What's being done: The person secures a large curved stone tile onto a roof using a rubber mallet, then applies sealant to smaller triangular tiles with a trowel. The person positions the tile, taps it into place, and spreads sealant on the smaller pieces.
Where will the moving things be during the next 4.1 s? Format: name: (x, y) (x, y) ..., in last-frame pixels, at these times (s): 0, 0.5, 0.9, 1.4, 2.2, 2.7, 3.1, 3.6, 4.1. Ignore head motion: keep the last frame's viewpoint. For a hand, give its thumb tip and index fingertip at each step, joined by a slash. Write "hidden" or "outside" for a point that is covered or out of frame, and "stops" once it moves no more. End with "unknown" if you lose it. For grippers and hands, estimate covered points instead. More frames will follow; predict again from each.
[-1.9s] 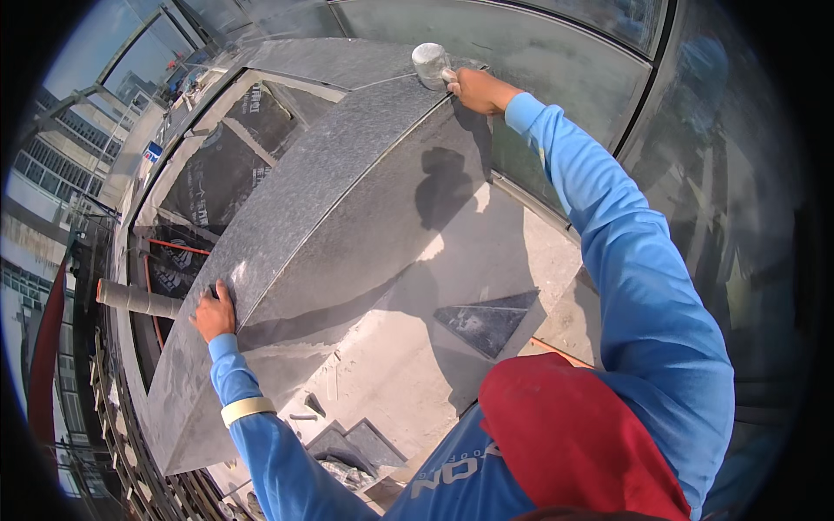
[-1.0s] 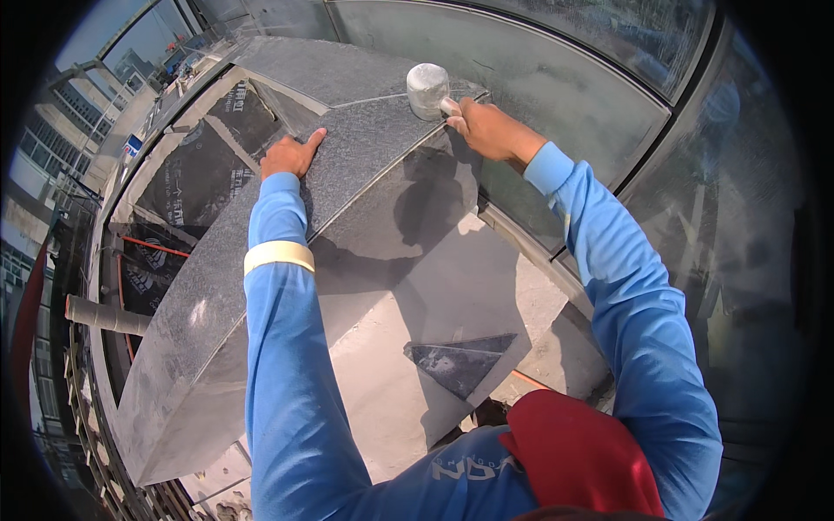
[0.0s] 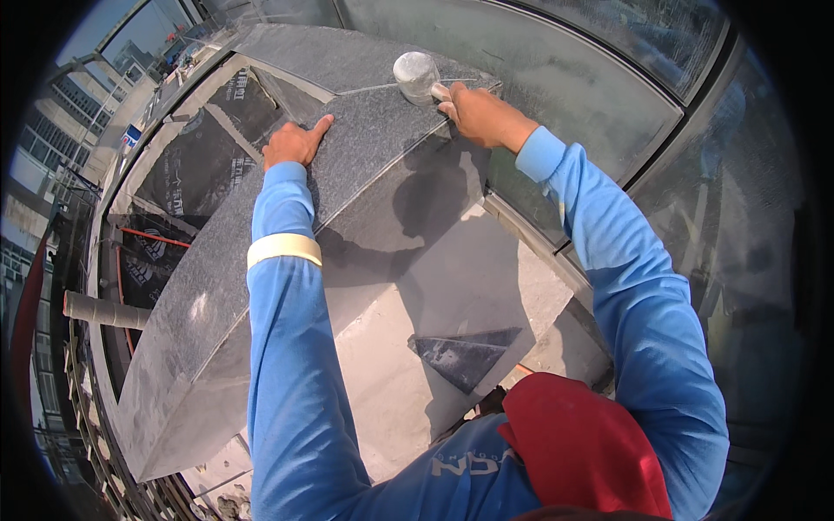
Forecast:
white rubber mallet with wooden handle: (424, 81) (421, 63) (437, 74) (461, 68) (459, 65) (452, 63) (457, 67) (465, 66) (463, 72)
right hand: (440, 88)/(457, 90) (440, 97)/(455, 99) (456, 102)/(469, 103) (478, 96)/(490, 93) (479, 91)/(490, 86) (474, 91)/(487, 89) (476, 86)/(489, 86) (482, 83)/(498, 82) (481, 93)/(493, 90)

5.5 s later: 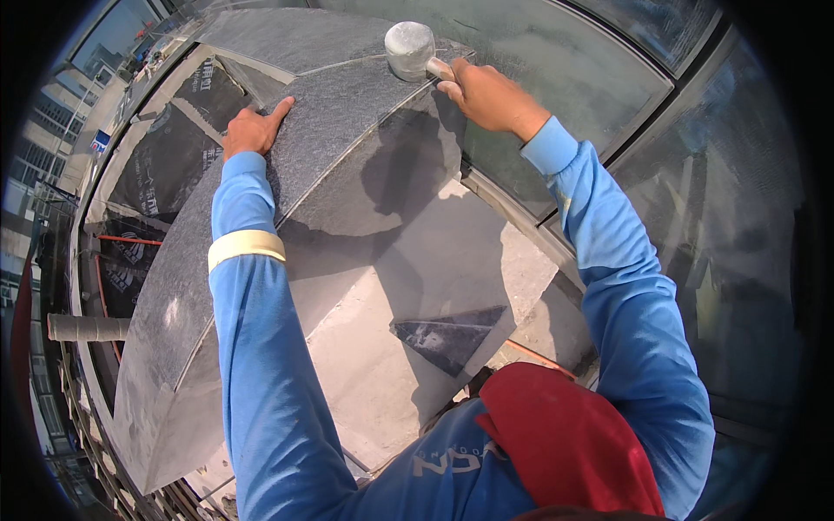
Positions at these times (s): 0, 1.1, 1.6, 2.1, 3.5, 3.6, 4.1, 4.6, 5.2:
white rubber mallet with wooden handle: (418, 56) (423, 40) (433, 31) (449, 37) (240, 188) (213, 215) (207, 272) (191, 297) (199, 269)
left hand: (292, 101)/(252, 118) (288, 106)/(250, 120) (298, 100)/(260, 120) (285, 102)/(261, 116) (156, 261)/(154, 257) (155, 260)/(154, 256) (155, 258)/(155, 255) (155, 257)/(154, 255) (155, 258)/(154, 263)
right hand: (440, 77)/(461, 74) (442, 73)/(458, 75) (451, 65)/(467, 66) (463, 58)/(476, 55) (266, 222)/(284, 224) (243, 253)/(262, 253) (225, 297)/(249, 291) (211, 326)/(237, 310) (224, 302)/(246, 289)

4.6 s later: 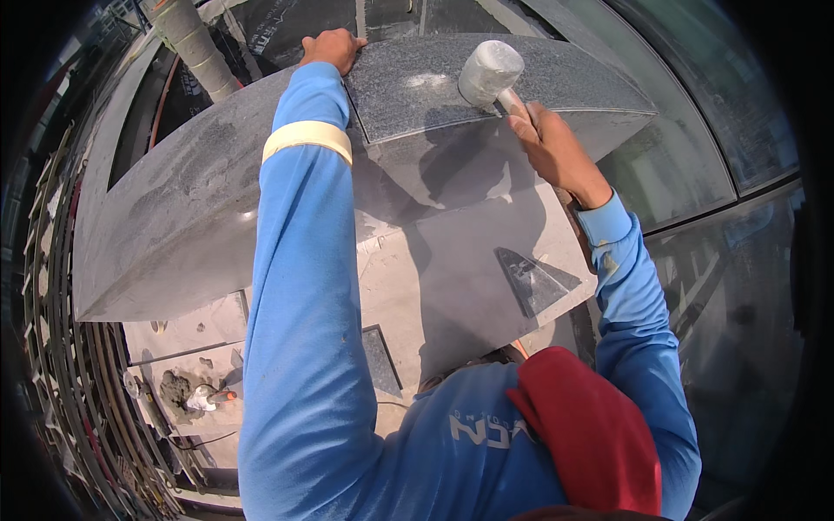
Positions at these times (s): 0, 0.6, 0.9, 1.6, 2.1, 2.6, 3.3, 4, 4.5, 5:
white rubber mallet with wooden handle: (500, 86) (517, 78) (519, 77) (628, 89) (643, 83) (650, 93) (630, 62) (644, 91) (642, 88) (650, 97)
left hand: (362, 44)/(349, 45) (356, 46)/(337, 53) (351, 45)/(331, 54) (341, 45)/(324, 55) (337, 45)/(319, 55) stops
right hand: (511, 118)/(525, 128) (522, 115)/(534, 123) (526, 109)/(535, 119) (622, 104)/(621, 117) (636, 96)/(635, 117) (649, 105)/(650, 122) (634, 78)/(642, 96) (645, 99)/(651, 117) (644, 98)/(651, 113) (651, 106)/(657, 119)

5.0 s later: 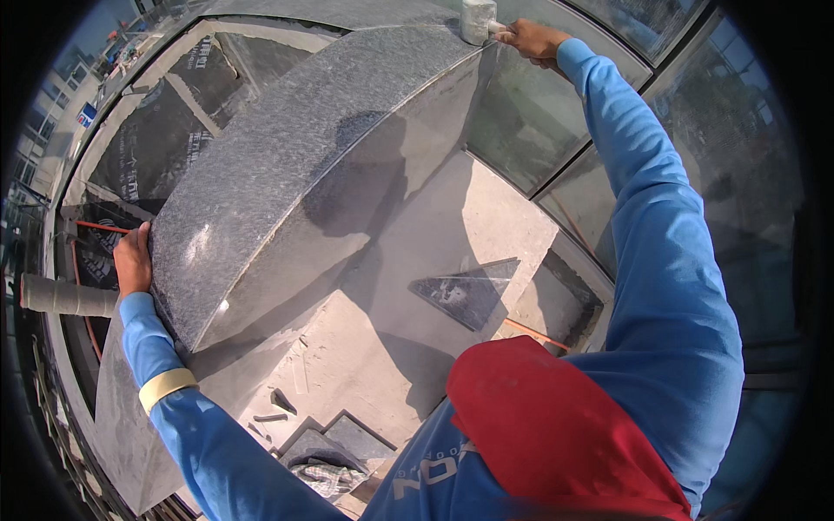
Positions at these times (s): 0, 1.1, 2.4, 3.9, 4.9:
white rubber mallet with wooden handle: (483, 22) (480, 22) (455, 271) (461, 261) (461, 261)
right hand: (489, 33)/(507, 42) (492, 30)/(511, 41) (472, 278)/(478, 268) (275, 432)/(267, 430) (166, 189)/(165, 187)

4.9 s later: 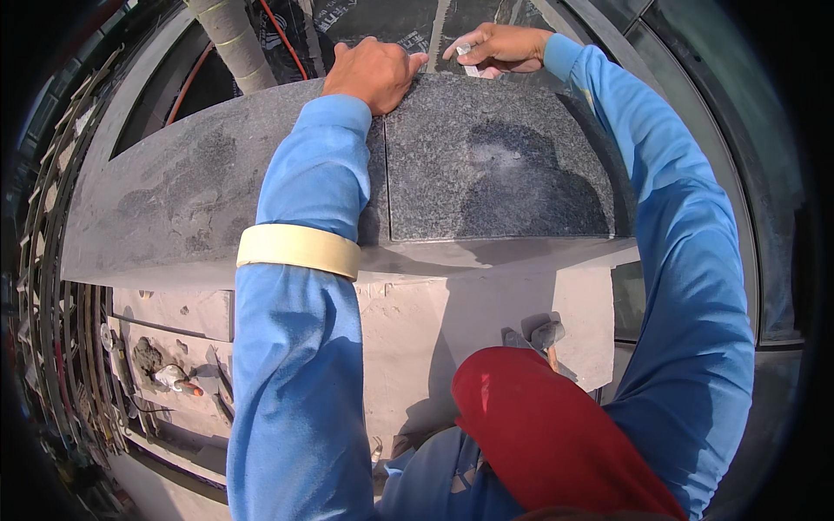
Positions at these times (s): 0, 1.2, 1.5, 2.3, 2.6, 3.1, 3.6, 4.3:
left hand: (423, 60)/(389, 74) (420, 60)/(391, 69) (421, 61)/(393, 69) (385, 74)/(385, 73) (385, 74)/(380, 72) (381, 76)/(380, 73) (374, 70)/(364, 76) (398, 67)/(368, 73)
right hand: (457, 62)/(443, 56) (462, 71)/(479, 73) (463, 78)/(484, 88) (477, 71)/(473, 68) (474, 72)/(478, 66) (472, 76)/(481, 68) (455, 75)/(466, 77) (456, 68)/(467, 72)

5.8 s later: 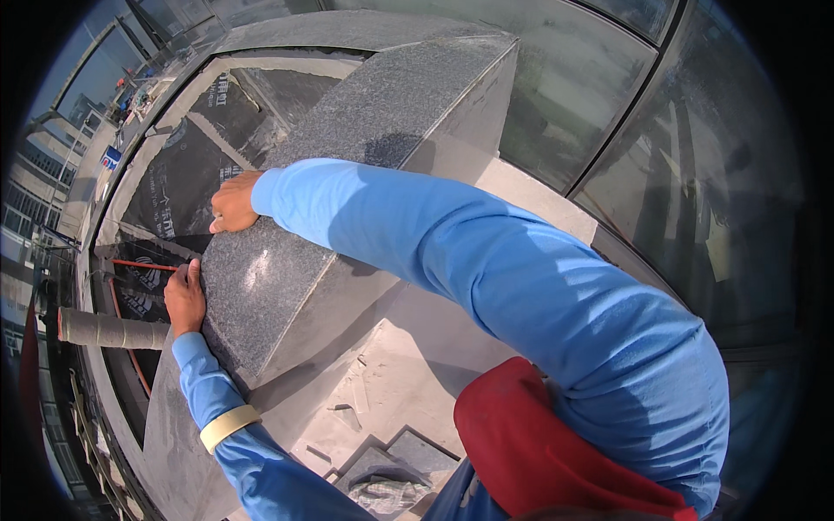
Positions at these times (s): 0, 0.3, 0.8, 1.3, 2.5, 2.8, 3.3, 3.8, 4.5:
metal trowel with wooden handle: hidden hidden hidden hidden hidden hidden (336, 509) (336, 509) (372, 447)
left hand: (195, 259)/(192, 274) (196, 258)/(190, 275) (195, 258)/(189, 277) (193, 261)/(188, 279) (188, 265)/(187, 273) (139, 302)/(133, 301) (420, 498)/(420, 498) (348, 503)/(351, 516) (400, 455)/(388, 466)
right hand: (214, 231)/(226, 218) (219, 229)/(225, 214) (320, 116)/(321, 92) (312, 123)/(321, 91) (348, 99)/(344, 76) (500, 262)/(492, 237) (470, 302)/(444, 293) (531, 354)/(514, 339) (523, 348)/(509, 325)

